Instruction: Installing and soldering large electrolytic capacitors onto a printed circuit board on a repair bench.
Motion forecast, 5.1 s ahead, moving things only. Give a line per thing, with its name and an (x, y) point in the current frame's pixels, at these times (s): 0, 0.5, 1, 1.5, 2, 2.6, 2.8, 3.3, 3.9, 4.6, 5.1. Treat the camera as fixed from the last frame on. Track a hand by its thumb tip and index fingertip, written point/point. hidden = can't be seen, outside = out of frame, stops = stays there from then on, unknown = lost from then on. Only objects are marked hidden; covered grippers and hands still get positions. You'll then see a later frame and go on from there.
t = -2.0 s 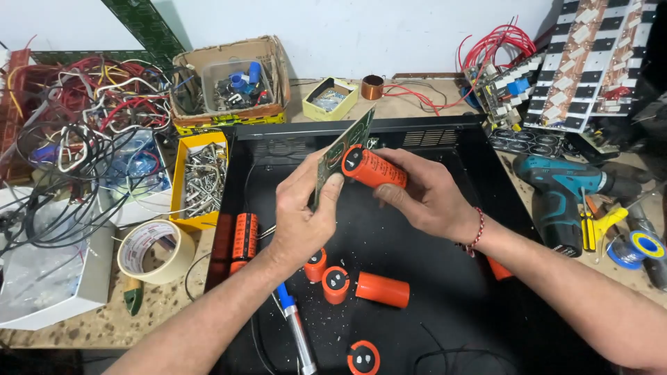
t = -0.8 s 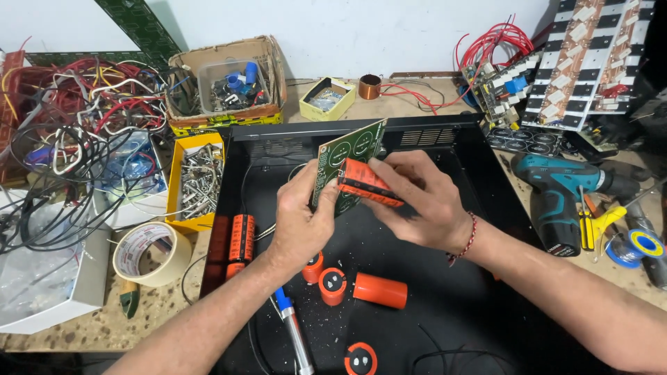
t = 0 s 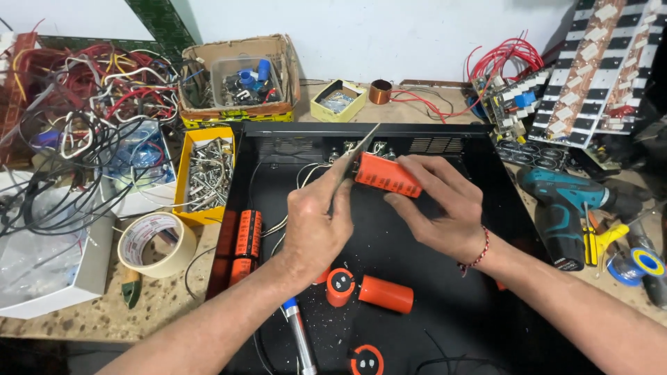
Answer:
green circuit board: (354, 156) (352, 159) (352, 164) (352, 164) (353, 166) (353, 167) (356, 163) (361, 166) (367, 169) (370, 176) (365, 185)
large orange capacitor: (389, 176) (386, 174) (387, 173) (389, 173) (390, 174) (394, 176) (396, 177) (399, 183) (403, 191) (399, 198) (421, 222)
left hand: (348, 178)/(356, 154) (343, 186)/(346, 161) (345, 189)/(347, 165) (346, 192)/(348, 168) (347, 190)/(349, 166) (345, 191)/(348, 165) (348, 193)/(350, 169) (350, 196)/(347, 168) (359, 198)/(345, 179) (350, 207)/(357, 181) (375, 213)/(394, 185)
right hand: (391, 187)/(398, 155) (387, 186)/(398, 162) (389, 187)/(398, 162) (391, 187)/(401, 161) (391, 187)/(402, 162) (395, 187)/(409, 163) (394, 191)/(411, 166) (397, 198)/(417, 173) (400, 214)/(422, 187) (405, 209)/(416, 198) (388, 215)/(404, 190)

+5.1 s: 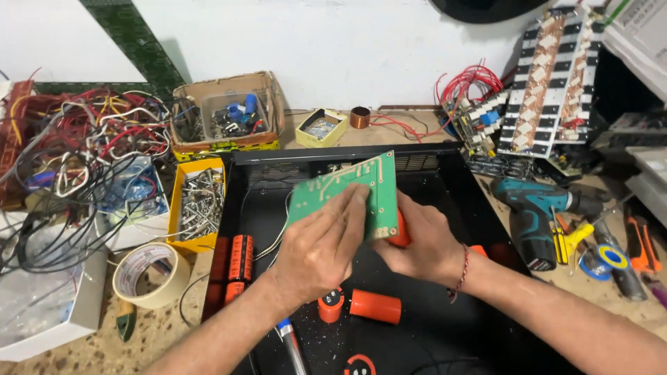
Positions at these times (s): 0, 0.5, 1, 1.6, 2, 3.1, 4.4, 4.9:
green circuit board: (346, 198) (370, 228) (379, 237) (370, 208) (373, 184) (374, 171) (359, 185) (322, 170)
large orange capacitor: (400, 229) (410, 237) (403, 262) (386, 228) (382, 215) (375, 218) (361, 218) (319, 172)
left hand: (356, 222)/(371, 196) (407, 284)/(397, 186) (403, 292)/(401, 213) (381, 238)/(392, 173) (370, 223)/(371, 184) (383, 257)/(368, 178) (368, 261)/(358, 170) (334, 195)/(295, 165)
right hand: (371, 225)/(382, 201) (388, 243)/(410, 233) (385, 271)/(411, 255) (373, 234)/(384, 219) (372, 233)/(378, 194) (374, 251)/(398, 183) (358, 248)/(375, 189) (373, 213)/(398, 173)

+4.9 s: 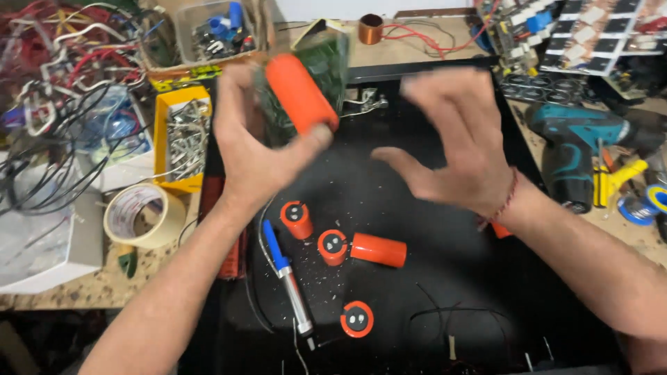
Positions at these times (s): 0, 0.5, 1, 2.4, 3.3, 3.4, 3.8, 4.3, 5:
green circuit board: (304, 92) (303, 92) (329, 96) (338, 99) (342, 120) (344, 122) (332, 126) (340, 125) (326, 122)
large orange capacitor: (301, 95) (260, 83) (321, 143) (341, 162) (352, 186) (353, 188) (356, 198) (349, 194) (344, 202)
large orange capacitor: (332, 247) (331, 247) (382, 137) (407, 121) (392, 145) (392, 146) (395, 154) (399, 148) (379, 159)
left hand: (322, 126)/(268, 85) (256, 105)/(246, 85) (344, 194)/(281, 102) (372, 196)/(294, 116) (377, 204)/(313, 153) (376, 209)/(300, 158) (375, 223)/(304, 155) (381, 214)/(301, 151) (365, 225)/(275, 174)
right hand: (371, 148)/(405, 93) (319, 275)/(321, 247) (372, 167)/(367, 135) (393, 148)/(421, 98) (385, 169)/(409, 117) (385, 174)/(410, 118) (390, 179)/(410, 128) (396, 175)/(415, 114) (397, 189)/(377, 145)

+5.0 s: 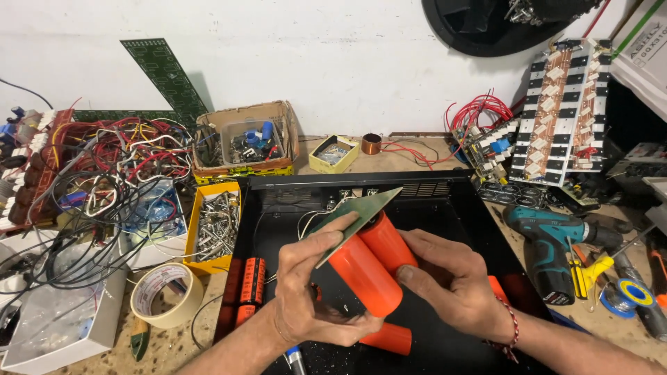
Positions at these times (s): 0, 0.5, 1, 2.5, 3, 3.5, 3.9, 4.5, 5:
green circuit board: (354, 218) (348, 223) (359, 223) (392, 228) (379, 211) (373, 214) (370, 213) (325, 201) (316, 200)
large orange capacitor: (366, 275) (367, 279) (365, 278) (384, 281) (370, 246) (358, 247) (354, 241) (281, 201) (265, 197)
large orange capacitor: (389, 245) (393, 251) (392, 249) (415, 270) (402, 240) (390, 242) (384, 236) (309, 182) (292, 176)
left hand: (378, 297)/(324, 250) (376, 301)/(333, 249) (380, 304)/(332, 246) (399, 319)/(365, 225) (393, 279)/(358, 193) (392, 281)/(348, 194) (389, 269)/(361, 209) (307, 206)/(284, 177) (291, 193)/(275, 178)
right hand: (403, 268)/(386, 235) (408, 271)/(390, 238) (402, 269)/(387, 235) (419, 325)/(429, 190) (393, 269)/(413, 173) (394, 279)/(407, 177) (387, 270)/(401, 172) (384, 234)/(381, 217) (362, 349)/(367, 306)

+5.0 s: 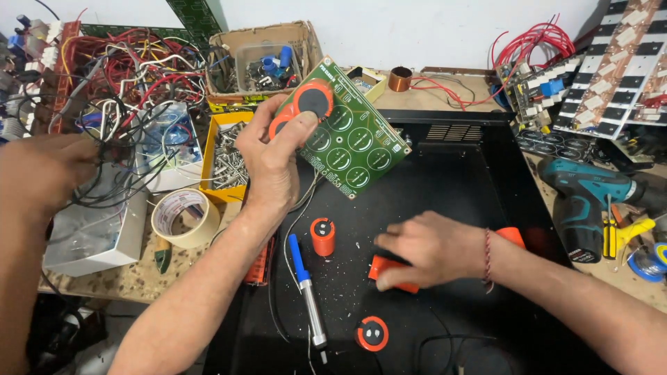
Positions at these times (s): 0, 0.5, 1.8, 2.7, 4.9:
green circuit board: (339, 130) (344, 135) (328, 96) (359, 162) (353, 126)
large orange capacitor: (283, 123) (288, 123) (300, 98) (352, 125) (326, 101)
large orange capacitor: (314, 100) (319, 103) (328, 75) (381, 124) (356, 91)
large orange capacitor: (394, 275) (392, 271) (393, 262) (396, 257) (438, 220)
left hand: (311, 120)/(295, 102) (315, 121)/(299, 108) (339, 96)/(292, 73) (377, 133)/(361, 132) (359, 105)/(332, 92)
right hand: (375, 284)/(383, 246) (393, 290)/(385, 257) (384, 283)/(371, 237) (390, 278)/(378, 237) unknown

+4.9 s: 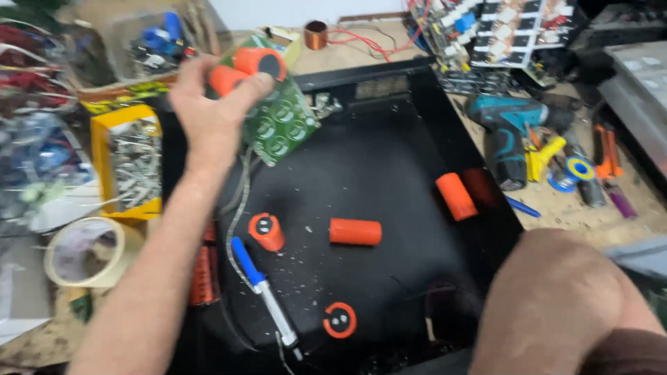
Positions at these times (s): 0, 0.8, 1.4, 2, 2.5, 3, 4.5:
green circuit board: (268, 106) (271, 100) (277, 101) (294, 117) (325, 180) (355, 174) hidden
large orange capacitor: (228, 81) (223, 77) (236, 85) (244, 92) hidden hidden (187, 88)
large orange capacitor: (261, 65) (253, 55) (270, 66) (279, 74) hidden hidden (219, 74)
large orange capacitor: (355, 231) (352, 231) (350, 152) (377, 97) hidden hidden (360, 151)
left hand: (268, 80)/(234, 69) (248, 72)/(241, 68) (268, 86)/(241, 67) (273, 90)/(257, 76) (323, 124)/(304, 136) (330, 118)/(331, 120) (237, 72)/(156, 59)

